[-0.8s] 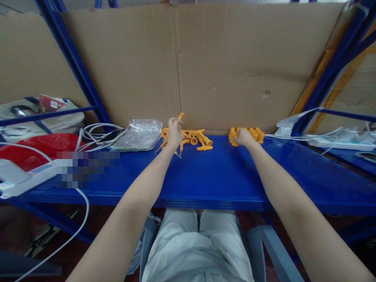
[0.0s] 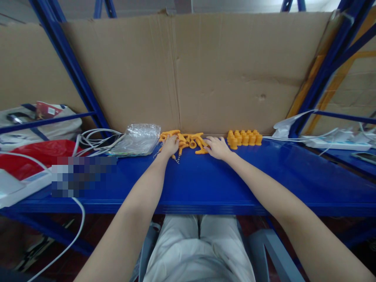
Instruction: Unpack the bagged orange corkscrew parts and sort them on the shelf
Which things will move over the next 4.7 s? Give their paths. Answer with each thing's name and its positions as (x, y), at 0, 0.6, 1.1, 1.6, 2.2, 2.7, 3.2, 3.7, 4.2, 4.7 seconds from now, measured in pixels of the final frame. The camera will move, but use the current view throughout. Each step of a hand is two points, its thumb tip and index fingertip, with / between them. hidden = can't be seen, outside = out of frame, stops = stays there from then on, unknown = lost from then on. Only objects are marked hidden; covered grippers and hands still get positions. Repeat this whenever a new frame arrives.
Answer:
orange T-handle corkscrew: (196, 136) (203, 136) (201, 136) (200, 140) (199, 141) (197, 140) (197, 141) (201, 142) (199, 140) (198, 140)
orange plastic corkscrew sleeve: hidden (214, 138) (207, 136) (206, 140) (206, 140) hidden hidden hidden hidden hidden
left hand: (177, 140)/(179, 137) (181, 137)/(185, 130) (198, 137)/(201, 137) (198, 142)/(199, 143) (199, 143)/(199, 146) (202, 144)/(196, 147) (199, 145)/(199, 149) (198, 145)/(198, 145) stops
right hand: (205, 145)/(203, 142) (216, 140)/(212, 134) (209, 139)/(203, 132) (205, 141)/(204, 139) (206, 140)/(203, 140) (206, 139)/(201, 141) (206, 140)/(201, 141) (206, 143)/(202, 140) (205, 140)/(201, 139) (205, 139)/(200, 139)

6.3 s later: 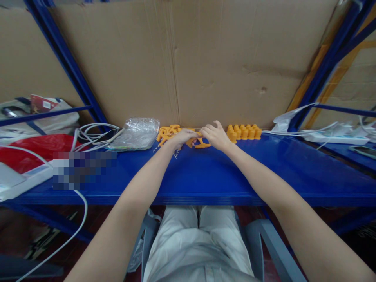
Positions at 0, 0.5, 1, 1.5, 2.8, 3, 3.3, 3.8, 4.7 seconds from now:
orange T-handle corkscrew: (197, 134) (189, 126) (187, 124) (185, 123) hidden hidden hidden hidden hidden
orange plastic corkscrew sleeve: hidden (233, 118) (244, 138) (240, 139) stops
orange T-handle corkscrew: (202, 145) (202, 145) (202, 145) (202, 145) (201, 147) (202, 147) (205, 147) (201, 141) (200, 134)
orange plastic corkscrew sleeve: hidden (199, 136) (199, 136) (199, 136) (205, 137) (205, 137) (209, 140) (208, 140) (209, 134)
left hand: (201, 136)/(197, 139) (193, 127)/(192, 129) (193, 125)/(189, 124) (188, 126)/(187, 122) (185, 133)/(183, 129) (184, 133)/(182, 128) (183, 132)/(183, 127) (203, 141)/(204, 139) (196, 137)/(198, 137)
right hand: (203, 134)/(199, 134) (229, 118)/(232, 115) (241, 134)/(247, 130) (239, 134)/(241, 137) (200, 147)/(199, 145) (207, 144)/(199, 144) (209, 146)/(204, 145) (207, 141)/(205, 141) (207, 135)/(206, 134)

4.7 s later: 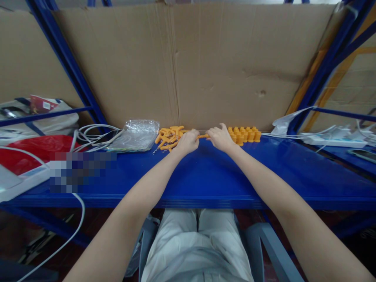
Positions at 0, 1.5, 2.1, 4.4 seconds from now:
orange T-handle corkscrew: (200, 136) (199, 138) (199, 140) (180, 127)
orange plastic corkscrew sleeve: (209, 136) (207, 137) (207, 139) (248, 140)
left hand: (195, 139)/(198, 139) (199, 141)/(198, 143) (198, 143)/(197, 144) (186, 134)/(186, 126)
right hand: (207, 137)/(206, 136) (206, 137)/(205, 137) (205, 141)/(203, 138) (247, 138)/(249, 135)

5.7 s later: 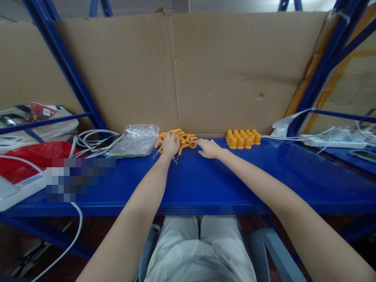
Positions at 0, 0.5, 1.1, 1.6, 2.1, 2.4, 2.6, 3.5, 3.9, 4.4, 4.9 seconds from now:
orange T-handle corkscrew: (192, 137) (193, 138) (201, 137) (200, 132) (201, 139) (201, 140) (200, 141) (186, 138) (183, 135) (182, 133) (181, 129)
orange plastic corkscrew sleeve: hidden hidden (212, 138) (208, 133) (208, 140) (208, 139) (207, 141) (223, 133) (225, 141) (223, 141) (220, 139)
orange T-handle corkscrew: hidden hidden (188, 146) (202, 140) stops
left hand: (177, 136)/(177, 133) (177, 138)/(179, 132) (180, 139)/(179, 134) (194, 137)/(198, 130) (195, 141)/(199, 141) (199, 142)/(199, 144) (198, 143)/(198, 144) (185, 140)/(187, 138) (180, 139)/(185, 135) stops
right hand: (199, 150)/(192, 142) (196, 147)/(195, 143) (214, 138)/(211, 135) (209, 135)/(202, 129) (205, 140)/(204, 138) (208, 138)/(204, 136) (206, 142)/(203, 139) (221, 134)/(222, 132) (225, 139)/(226, 135) (224, 138)/(223, 138) (221, 137)/(220, 135)

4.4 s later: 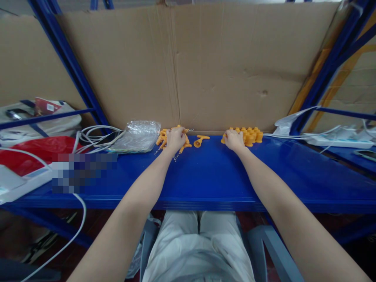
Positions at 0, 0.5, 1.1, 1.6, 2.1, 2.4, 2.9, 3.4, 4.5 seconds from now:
orange T-handle corkscrew: (203, 138) (203, 138) (203, 138) (200, 139) (206, 142) (209, 142) (203, 128) (203, 135) (193, 132)
orange plastic corkscrew sleeve: (197, 143) (197, 143) (197, 143) (197, 143) (212, 146) (216, 147) (211, 132) (209, 136) (226, 128)
left hand: (182, 134)/(186, 131) (181, 133)/(186, 129) (180, 137)/(183, 130) (184, 137)/(187, 129) (189, 139)/(192, 137) (187, 139)/(191, 135) (201, 137)/(206, 129) (201, 137)/(202, 137) (198, 134)/(195, 137)
right hand: (225, 135)/(225, 135) (223, 134)/(221, 132) (227, 132)/(224, 132) (200, 139)/(195, 140) (211, 146)/(210, 140) (213, 145)/(216, 143) (210, 133)/(209, 131) (207, 137)/(204, 135) (224, 128)/(224, 125)

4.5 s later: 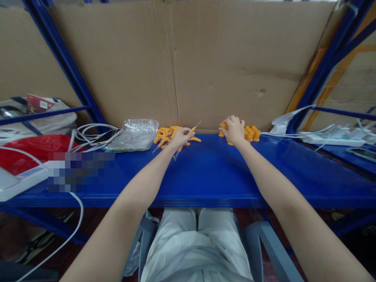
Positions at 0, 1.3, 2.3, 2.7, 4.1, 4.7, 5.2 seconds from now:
orange plastic corkscrew sleeve: (224, 126) (222, 134) (222, 137) (222, 136) (220, 140) (219, 139) (217, 140)
left hand: (196, 132)/(193, 135) (205, 147)/(207, 143) (185, 140)/(189, 139) (187, 139)/(188, 139) (200, 145)/(203, 141) (198, 144)/(200, 141) (193, 141)/(193, 138)
right hand: (222, 126)/(222, 123) (224, 136)/(220, 129) (225, 138)/(222, 130) (225, 139)/(222, 131) (219, 139)/(220, 136) (217, 144)/(219, 139) (222, 140)/(215, 138)

